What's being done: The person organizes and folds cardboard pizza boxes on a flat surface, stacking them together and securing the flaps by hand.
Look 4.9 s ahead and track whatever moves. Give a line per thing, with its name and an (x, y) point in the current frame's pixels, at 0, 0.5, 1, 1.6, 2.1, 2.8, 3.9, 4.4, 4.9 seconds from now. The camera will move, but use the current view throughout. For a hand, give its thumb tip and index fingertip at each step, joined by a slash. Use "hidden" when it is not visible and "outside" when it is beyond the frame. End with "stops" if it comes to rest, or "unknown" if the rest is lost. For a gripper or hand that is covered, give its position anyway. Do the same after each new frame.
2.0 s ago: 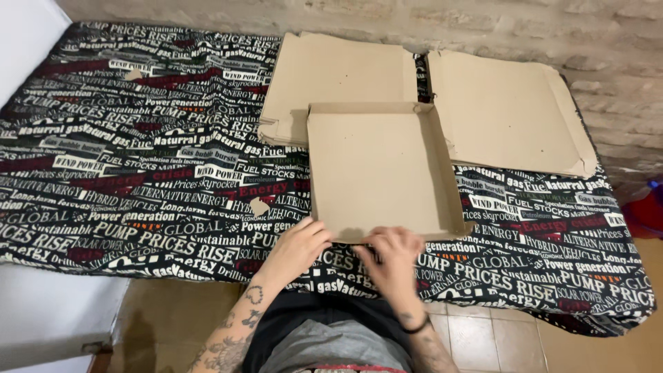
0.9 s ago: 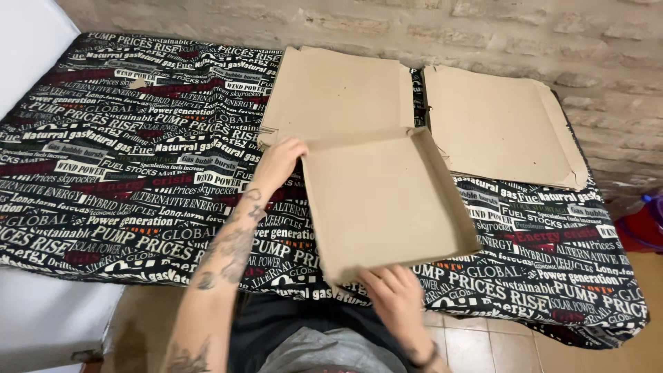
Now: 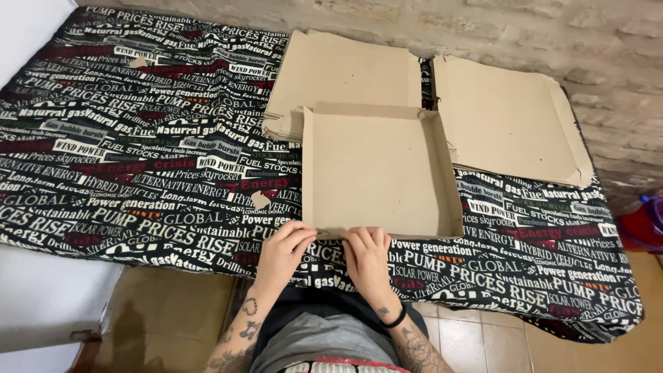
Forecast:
brown cardboard pizza box tray: (378, 174) (381, 172) (384, 173) (372, 171) (236, 142) (134, 151) (129, 156) stops
brown cardboard pizza box lid: (508, 120) (508, 120) (508, 120) (508, 120) (508, 120) (508, 120) (516, 119) (513, 119) (536, 56)
left hand: (315, 237)/(316, 236) (317, 235)/(314, 235) (325, 237)/(321, 237) (312, 238)/(302, 237) (214, 243)/(203, 250) (200, 207)/(189, 224) (362, 240)/(359, 224) (365, 248)/(367, 231) (368, 243)/(367, 222)
right hand: (344, 239)/(340, 239) (346, 237)/(343, 239) (345, 239)/(343, 240) (443, 232)/(448, 220) (415, 241)/(422, 224) (409, 241)/(417, 224) (446, 159)/(453, 149) (443, 164)/(450, 156) (590, 59)/(579, 62)

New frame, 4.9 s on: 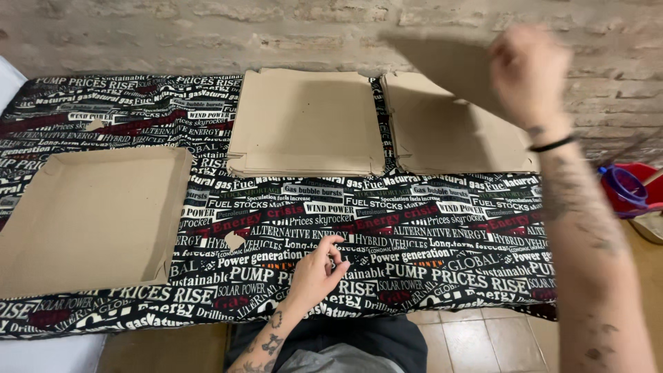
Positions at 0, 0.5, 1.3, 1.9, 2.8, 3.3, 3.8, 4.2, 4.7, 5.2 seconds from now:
brown cardboard pizza box lid: (461, 67) (406, 127) (319, 219) (325, 228) (331, 230) (331, 236) (333, 236) (329, 233) (334, 228) (337, 230)
left hand: (348, 264)/(343, 244) (331, 238)/(314, 215) (256, 238)/(250, 215) (269, 250)/(267, 233) (279, 253)/(253, 226) (278, 257)/(255, 226) (278, 255)/(254, 225) (273, 214)/(245, 185) (270, 197)/(267, 166) (294, 216)/(281, 177)

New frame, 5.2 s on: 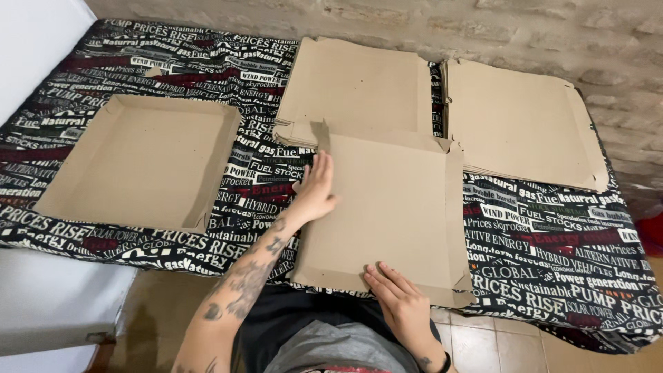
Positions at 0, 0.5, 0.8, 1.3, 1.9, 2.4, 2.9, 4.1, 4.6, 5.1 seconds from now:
brown cardboard pizza box lid: (381, 214) (383, 215) (380, 207) (375, 206) (417, 215) (385, 181) (391, 180) (406, 250) (464, 218) (453, 216)
left hand: (333, 193)/(327, 152) (340, 244)/(347, 216) (281, 248)/(289, 219) (387, 274)/(381, 254) (340, 232)/(347, 233) (341, 259)/(344, 259) (354, 255)/(359, 235) (278, 230)/(262, 215) (344, 225)/(359, 204) (366, 253)/(373, 234)
right hand: (376, 288)/(364, 274) (371, 287)/(364, 274) (367, 266)/(373, 263) (430, 260)/(432, 234) (435, 279)/(432, 277) (395, 248)/(391, 253) (385, 246)/(379, 247) (536, 347)/(544, 337) (452, 241)/(445, 252) (427, 238)/(415, 237)

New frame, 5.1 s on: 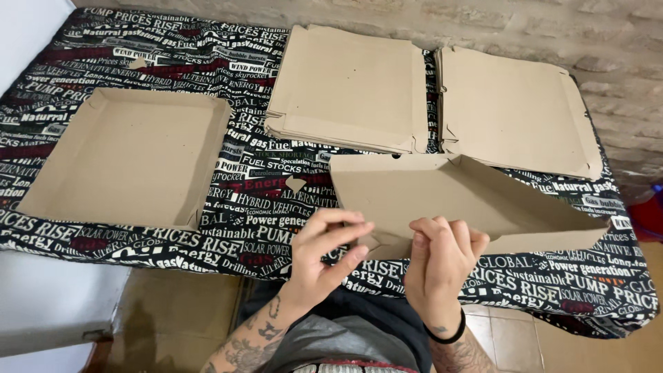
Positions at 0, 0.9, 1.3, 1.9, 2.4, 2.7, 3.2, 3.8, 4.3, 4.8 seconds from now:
brown cardboard pizza box lid: (451, 207) (465, 279) (429, 241) (446, 234) (443, 236) (457, 272) (423, 220) (438, 223) (422, 238) (419, 228)
left hand: (363, 247)/(369, 227) (295, 219)/(291, 201) (343, 265)/(343, 242) (341, 262)/(354, 260) (352, 285)/(343, 245) (295, 260)/(285, 229) (337, 272)/(352, 255) (353, 289)/(361, 252) (268, 233)/(258, 227) (298, 231)/(301, 208)
right hand: (424, 231)/(411, 229) (555, 284)/(581, 263) (488, 274)/(480, 249) (452, 264)/(457, 249) (459, 281)/(524, 273) (563, 245)/(576, 244) (418, 260)/(415, 243) (407, 272)/(411, 245) (526, 261)/(553, 205) (464, 251)/(454, 229)

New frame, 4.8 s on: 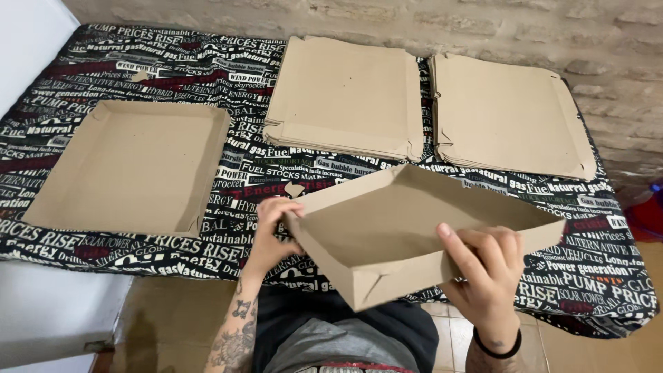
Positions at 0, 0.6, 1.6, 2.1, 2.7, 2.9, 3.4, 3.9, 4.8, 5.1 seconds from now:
brown cardboard pizza box lid: (414, 228) (189, 112) (129, 135) (13, 81) (77, 156) (85, 147) (116, 160) (138, 163) (146, 167) (155, 171)
left hand: (297, 235)/(299, 212) (196, 221)/(180, 214) outside outside (110, 238)/(55, 231) (98, 217)/(56, 213) (114, 214)/(69, 218) (164, 234)/(164, 235) (183, 214)/(203, 212) (200, 234)/(201, 229)
right hand: (458, 249)/(447, 226) (345, 183)/(365, 152) (179, 128)/(181, 118) outside (157, 99)/(176, 64) (152, 91)/(162, 57) (177, 74)/(185, 71) (193, 97)/(207, 105) (204, 104)/(220, 110) (213, 107)/(221, 104)

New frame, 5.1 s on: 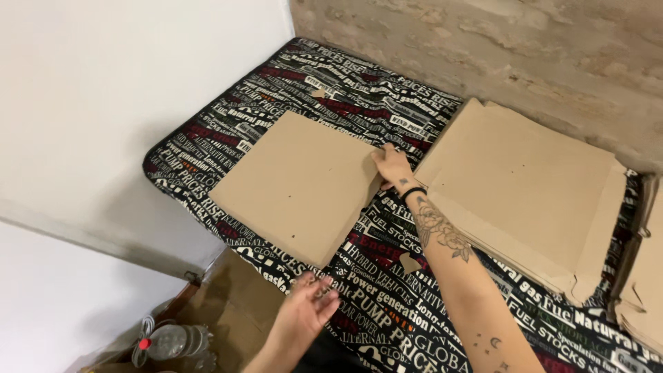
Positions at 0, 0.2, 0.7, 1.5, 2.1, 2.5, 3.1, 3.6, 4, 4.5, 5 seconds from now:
brown cardboard pizza box lid: (300, 186) (301, 186) (285, 168) (282, 178) stops
flat cardboard pizza box blank: (518, 195) (518, 195) (518, 195) (534, 191) outside (497, 343) (476, 343) (488, 301) (487, 302) (491, 314) (491, 311)
left hand: (316, 279)/(318, 271) (321, 273)/(314, 250) (303, 249)/(297, 221) (302, 261)/(286, 235) (433, 318)/(415, 255) (398, 294)/(399, 255) (404, 297)/(405, 265) (410, 276)/(406, 240) (399, 264)/(405, 237) (404, 270)/(404, 238) (408, 269)/(405, 231)
right hand: (374, 154)/(381, 151) (369, 166)/(383, 152) (499, 269)/(522, 243) (551, 245)/(548, 229) outside outside (560, 338)/(595, 319) (571, 256)/(603, 248) (548, 253)/(588, 239) (431, 249)/(446, 220) (448, 224)/(466, 202)

